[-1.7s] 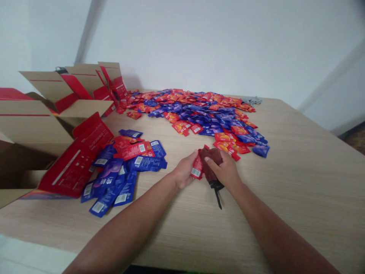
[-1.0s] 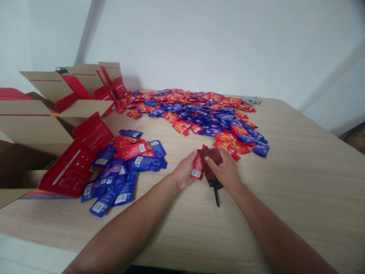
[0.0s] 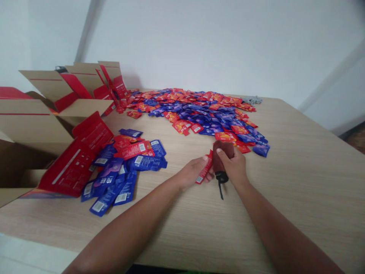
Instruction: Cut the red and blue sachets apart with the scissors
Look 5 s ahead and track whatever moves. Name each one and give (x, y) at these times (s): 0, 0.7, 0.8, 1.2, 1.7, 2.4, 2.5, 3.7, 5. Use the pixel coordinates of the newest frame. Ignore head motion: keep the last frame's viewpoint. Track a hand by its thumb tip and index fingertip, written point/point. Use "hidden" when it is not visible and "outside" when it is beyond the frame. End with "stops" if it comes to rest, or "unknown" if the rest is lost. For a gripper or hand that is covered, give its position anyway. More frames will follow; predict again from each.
brown-wrapped tool with black end and strap: (221, 160) (217, 164) (220, 161) (210, 176) (214, 167) (214, 167) (213, 169) (209, 173) (215, 164)
red sachet with barcode: (204, 168) (201, 169) (202, 168) (199, 164) (199, 164) (199, 164) (198, 163) (197, 161) (200, 168)
left hand: (207, 156)/(214, 171) (202, 152)/(213, 171) (200, 152)/(213, 170) (195, 147)/(209, 159) (195, 147)/(209, 157) (201, 156)/(205, 155) (200, 156)/(203, 154) (198, 153)/(204, 155) (202, 151)/(209, 160)
right hand: (218, 150)/(221, 152) (214, 153)/(219, 149) (218, 151)/(223, 147) (202, 171)/(200, 161) (210, 157)/(213, 152) (209, 157)/(213, 154) (206, 161)/(208, 158) (202, 166)/(205, 163) (211, 155)/(214, 153)

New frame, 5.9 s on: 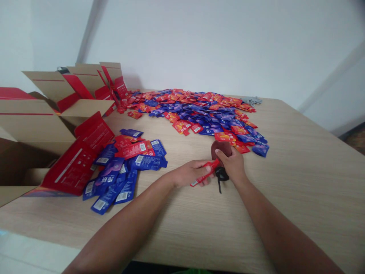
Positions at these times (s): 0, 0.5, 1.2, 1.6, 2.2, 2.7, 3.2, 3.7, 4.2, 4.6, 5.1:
brown-wrapped tool with black end and strap: (221, 159) (219, 160) (217, 160) (217, 161) (216, 166) (213, 176) (211, 157) (211, 170) (210, 160) (211, 169) (214, 159)
red sachet with barcode: (205, 173) (151, 147) (142, 154) stops
red and orange sachet: (181, 126) (181, 126) (181, 126) (183, 125) (199, 159) (200, 163) stops
left hand: (214, 169)/(216, 174) (155, 142)/(153, 141) (191, 138)/(178, 128) (189, 132)/(184, 127) (202, 172)/(200, 163) (201, 175)/(200, 179) (200, 177)/(199, 178) (201, 176)/(200, 178) (200, 177)/(198, 178) (200, 176)/(199, 178) (204, 178)/(199, 177)
right hand: (217, 150)/(220, 152) (216, 150)/(219, 152) (214, 151)/(217, 151) (212, 152)/(216, 152) (209, 159)/(213, 153) (205, 170)/(205, 165) (206, 151)/(211, 152) (202, 164)/(204, 163) (205, 155)/(209, 155) (203, 164)/(206, 162) (209, 151)/(214, 151)

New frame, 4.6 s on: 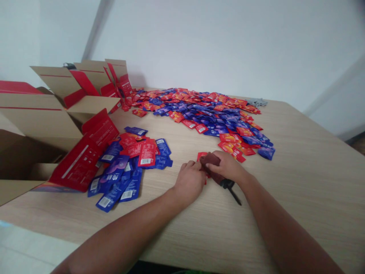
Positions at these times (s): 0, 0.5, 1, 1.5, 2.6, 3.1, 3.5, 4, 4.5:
brown-wrapped tool with black end and strap: (217, 170) (219, 160) (221, 161) (215, 172) (226, 177) (213, 164) (226, 177) (214, 164) (218, 162)
red and orange sachet: (202, 163) (204, 164) (206, 163) hidden (204, 170) stops
left hand: (205, 177)/(204, 179) (209, 179)/(203, 178) (200, 175)/(206, 171) (196, 167)/(197, 168) (200, 168)/(202, 173) (201, 170)/(203, 174) (201, 171)/(203, 172) (200, 170)/(202, 173) (198, 170)/(204, 162)
right hand: (208, 165)/(211, 163) (214, 152)/(219, 152) (214, 153)/(217, 152) (207, 166)/(211, 163) (214, 172)/(215, 170) (207, 159)/(210, 158) (215, 173)/(217, 171) (208, 157)/(213, 157) (213, 153)/(217, 152)

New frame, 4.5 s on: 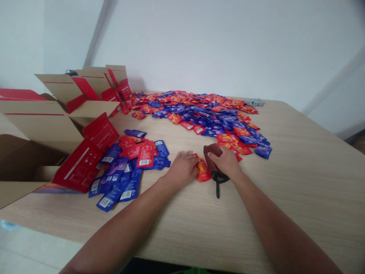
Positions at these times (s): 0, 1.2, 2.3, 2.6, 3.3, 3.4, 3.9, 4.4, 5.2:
brown-wrapped tool with black end and strap: (215, 162) (210, 174) (216, 170) (216, 170) (210, 170) (210, 170) (211, 166) stops
red and orange sachet: (202, 169) hidden (201, 172) (201, 172) (207, 180) (207, 180) (206, 177) stops
right hand: (210, 153)/(214, 153) (201, 168)/(203, 167) (207, 165)/(210, 163) (208, 165)/(211, 162) (203, 166)/(205, 164) (203, 165)/(206, 163) (204, 161)/(208, 160) (207, 157)/(211, 157) (206, 158)/(210, 158)

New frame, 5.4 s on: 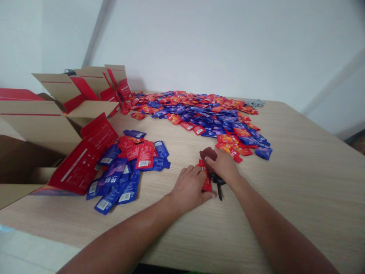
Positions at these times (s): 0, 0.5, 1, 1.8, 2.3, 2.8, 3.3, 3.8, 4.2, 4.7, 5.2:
brown-wrapped tool with black end and strap: (212, 165) (216, 160) (216, 159) (210, 166) (208, 170) (211, 167) (209, 168) (210, 169) (212, 165) (214, 162) (213, 167)
red and orange sachet: (205, 176) (203, 168) (200, 173) (200, 175) (199, 176) (199, 175) (199, 176) (199, 176) (201, 174) (204, 176) (203, 173)
left hand: (214, 197)/(205, 181) (202, 182)/(204, 168) (193, 169)/(197, 170) (201, 176)/(197, 174) (200, 175)/(197, 173) (199, 174)/(197, 173) (200, 174)/(197, 173) (200, 174)/(197, 173) (197, 173)/(202, 175) (199, 180)/(201, 181) (200, 177)/(197, 176)
right hand: (207, 157)/(212, 157) (211, 151)/(214, 152) (212, 149)/(216, 151) (204, 160)/(208, 160) (202, 163)/(204, 162) (204, 160)/(208, 160) (203, 161)/(207, 161) (203, 162)/(207, 162) (206, 159)/(210, 159) (209, 154)/(213, 156) (207, 160)/(211, 159)

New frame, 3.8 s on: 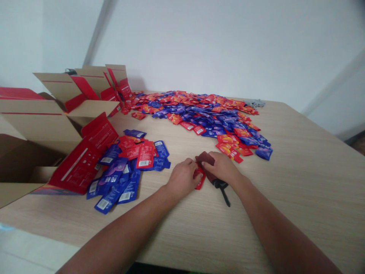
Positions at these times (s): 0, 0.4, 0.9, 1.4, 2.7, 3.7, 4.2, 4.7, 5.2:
brown-wrapped tool with black end and strap: (210, 169) (212, 165) (215, 163) (213, 167) (208, 170) (209, 167) (211, 164) (212, 164) (209, 170)
left hand: (200, 174)/(197, 173) (197, 173)/(202, 175) (199, 180)/(202, 181) (201, 177)/(197, 176) (200, 175)/(194, 172) stops
right hand: (204, 162)/(207, 162) (206, 159)/(210, 160) (209, 154)/(213, 156) (208, 160)/(211, 159) (201, 164)/(203, 161) (204, 160)/(208, 159) (206, 158)/(210, 158) (207, 156)/(212, 157) (201, 163)/(205, 161)

